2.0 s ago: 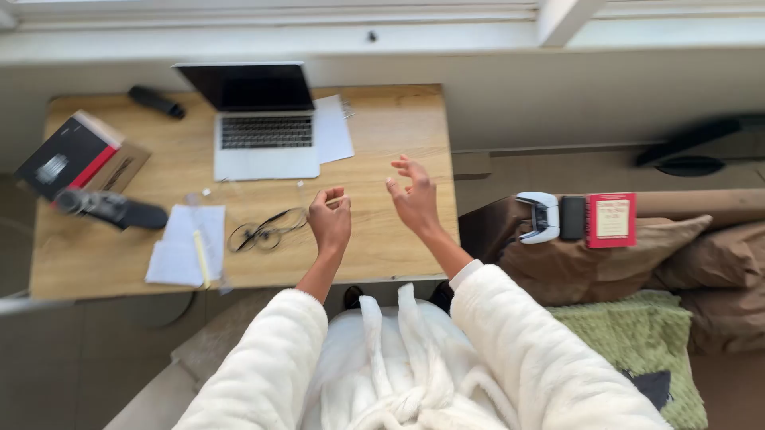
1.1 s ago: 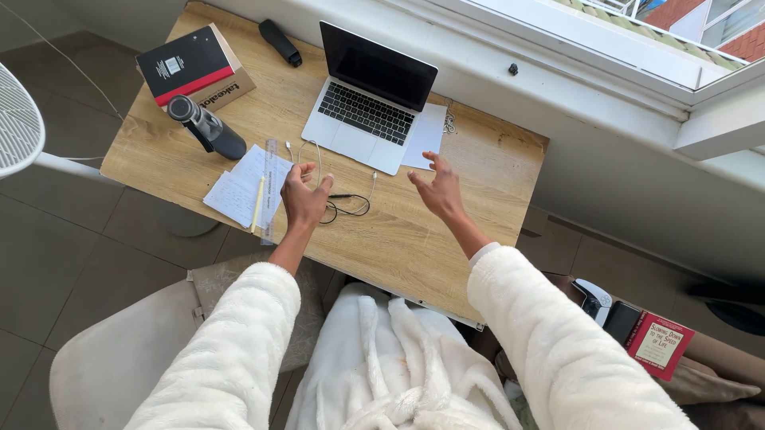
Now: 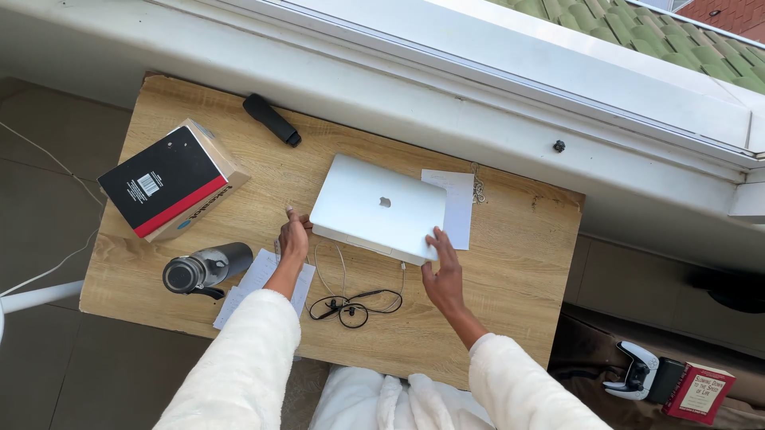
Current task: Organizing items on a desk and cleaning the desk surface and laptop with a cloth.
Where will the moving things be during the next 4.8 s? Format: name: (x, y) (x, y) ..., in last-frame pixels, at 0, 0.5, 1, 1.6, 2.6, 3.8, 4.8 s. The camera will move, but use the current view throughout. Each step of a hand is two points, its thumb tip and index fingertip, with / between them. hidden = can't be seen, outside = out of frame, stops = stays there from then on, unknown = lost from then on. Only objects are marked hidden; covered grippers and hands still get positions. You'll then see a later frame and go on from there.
single white paper sheet: (452, 205) (452, 205) (446, 190) (461, 211) (361, 324) (462, 244) (390, 303)
cream pen: (275, 310) (275, 310) (275, 310) (275, 310) (275, 310) (354, 291) (396, 311)
clear plastic ruler: (277, 248) (277, 248) (277, 248) (277, 248) (277, 248) (277, 248) (286, 301)
left hand: (290, 207)/(311, 221) (321, 218)/(318, 219) (316, 213)/(312, 217) (316, 215)/(312, 217) (300, 336)/(271, 335) (386, 321)/(362, 292) (309, 341)/(293, 340)
right hand: (428, 259)/(429, 233) (424, 237)/(438, 223) (443, 216)/(469, 207) (458, 235)/(464, 238) (379, 340)/(377, 323) (471, 269)/(474, 258) (411, 311)/(409, 300)

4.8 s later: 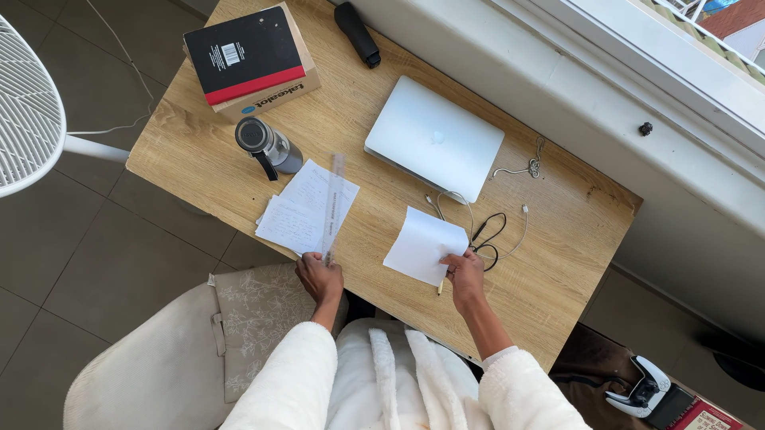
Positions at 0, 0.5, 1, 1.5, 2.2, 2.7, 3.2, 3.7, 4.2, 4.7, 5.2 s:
single white paper sheet: (426, 246) (391, 237) (386, 245) (366, 222) (374, 199) (375, 197) (368, 186) (367, 190) (368, 194) (378, 191) (372, 194)
pile of white note papers: (306, 210) (306, 210) (327, 213) (339, 181) (367, 193) (369, 191) (363, 183) (364, 187) (366, 191) (376, 190) (369, 192)
clear plastic ruler: (332, 208) (387, 288) (391, 261) stops
left hand: (334, 264)/(320, 258) (362, 265)/(349, 256) (312, 240)/(291, 227) (335, 212)/(330, 205) (343, 197)/(335, 179) (349, 199)/(343, 181) (357, 211)/(352, 194) (354, 215)/(354, 203) (354, 218)/(354, 210) (300, 167)/(297, 164) (255, 106)/(232, 43)
right hand: (447, 257)/(447, 246) (407, 259)/(406, 249) (405, 259)/(406, 252) (389, 234)/(390, 224) (388, 203)/(391, 184) (391, 202)/(392, 185) (380, 199)/(381, 181) (380, 200)/(379, 188) (381, 205)/(382, 190) (390, 201)/(391, 187) (384, 203)/(387, 190)

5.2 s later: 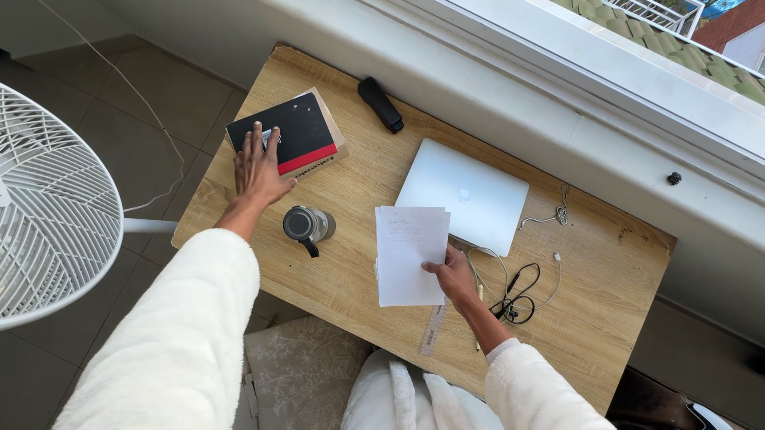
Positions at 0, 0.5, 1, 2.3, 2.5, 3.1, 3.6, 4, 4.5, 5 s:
single white paper sheet: (411, 256) (404, 254) (397, 276) (412, 257) (420, 256) (422, 248) (421, 252) (424, 252) (426, 256) (425, 261)
pile of white note papers: (409, 254) (401, 253) (394, 276) (409, 256) (418, 255) (420, 245) (419, 252) (421, 252) (423, 256) (423, 260)
black notebook with red spine: (285, 135) (280, 138) (265, 310) (376, 252) (385, 249) (386, 252) (386, 254) (389, 255) (391, 257) (391, 262)
brown cardboard box: (320, 153) (320, 153) (320, 153) (320, 153) (320, 153) (320, 153) (320, 153) (285, 142) (293, 141) (303, 134)
left hand: (295, 181)/(274, 128) (293, 169)/(284, 125) (257, 309)/(250, 304) (397, 248)/(393, 243) (405, 270)/(384, 244) (421, 252)/(417, 247) (271, 159)/(242, 138) (283, 170)/(253, 175) (292, 167)/(276, 176) (298, 167)/(287, 169)
right hand: (424, 266)/(425, 250) (415, 262)/(416, 248) (413, 276)/(409, 262) (422, 269)/(428, 244) (434, 267)/(441, 243) (433, 264)/(440, 236) (438, 262)/(443, 238) (438, 262)/(443, 237) (439, 267)/(446, 242) (440, 271)/(445, 247)

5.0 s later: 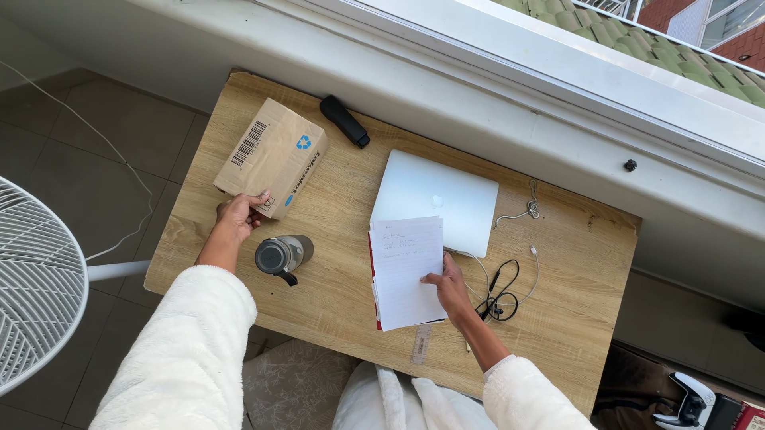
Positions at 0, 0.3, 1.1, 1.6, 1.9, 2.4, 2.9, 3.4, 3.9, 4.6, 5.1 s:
single white paper sheet: (408, 272) (413, 272) (529, 249) (640, 324) (710, 375) outside outside outside outside outside outside
pile of white note papers: (405, 272) (410, 272) (526, 247) (638, 322) (707, 373) outside outside outside outside outside outside
black notebook with red spine: (374, 277) (377, 275) (478, 300) (628, 399) outside outside outside outside outside outside outside
brown cardboard box: (271, 159) (262, 145) (456, 216) (575, 306) (629, 343) outside outside outside outside hidden hidden
left hand: (269, 193)/(259, 196) (256, 179)/(245, 178) (474, 285)/(467, 274) (611, 390)/(610, 368) outside/(666, 410) outside/(693, 420) outside outside outside outside outside
right hand: (423, 281)/(425, 256) (428, 282)/(428, 259) (549, 276)/(546, 254) (673, 368)/(728, 340) outside/(729, 386) outside outside outside outside outside outside

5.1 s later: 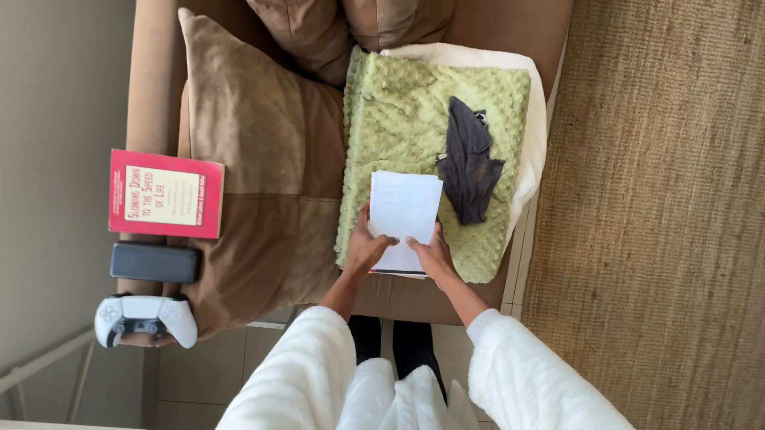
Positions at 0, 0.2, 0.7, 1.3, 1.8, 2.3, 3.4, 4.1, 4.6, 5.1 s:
single white paper sheet: (403, 220) (401, 211) (402, 207) (408, 194) stops
pile of white note papers: (403, 220) (401, 211) (402, 207) (408, 194) stops
black notebook with red spine: (398, 271) (398, 265) (403, 259) (407, 249) stops
left hand: (393, 242)/(368, 204) (389, 228)/(364, 192) (391, 222)/(349, 193) (347, 405)/(337, 387) outside outside outside outside outside outside
right hand: (407, 240)/(424, 223) (406, 229)/(423, 215) (457, 207)/(473, 195) (355, 295)/(361, 282) outside outside outside outside outside outside

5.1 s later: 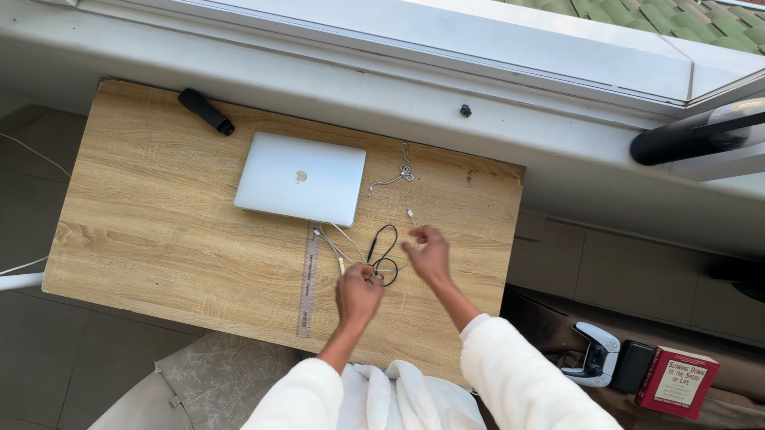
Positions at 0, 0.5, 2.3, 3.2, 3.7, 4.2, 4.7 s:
cream pen: (342, 266) (350, 302) outside outside outside stops
clear plastic ruler: (308, 281) (306, 260) hidden outside outside outside outside
black earphones: (382, 256) (385, 253) outside outside stops
white charging cable: (344, 242) (344, 255) outside outside outside hidden hidden
left hand: (379, 280)/(370, 272) (303, 288)/(292, 279) unknown
right hand: (402, 244)/(412, 233) (347, 286)/(366, 265) outside outside outside (524, 394)/(530, 384) (372, 250)/(380, 245)

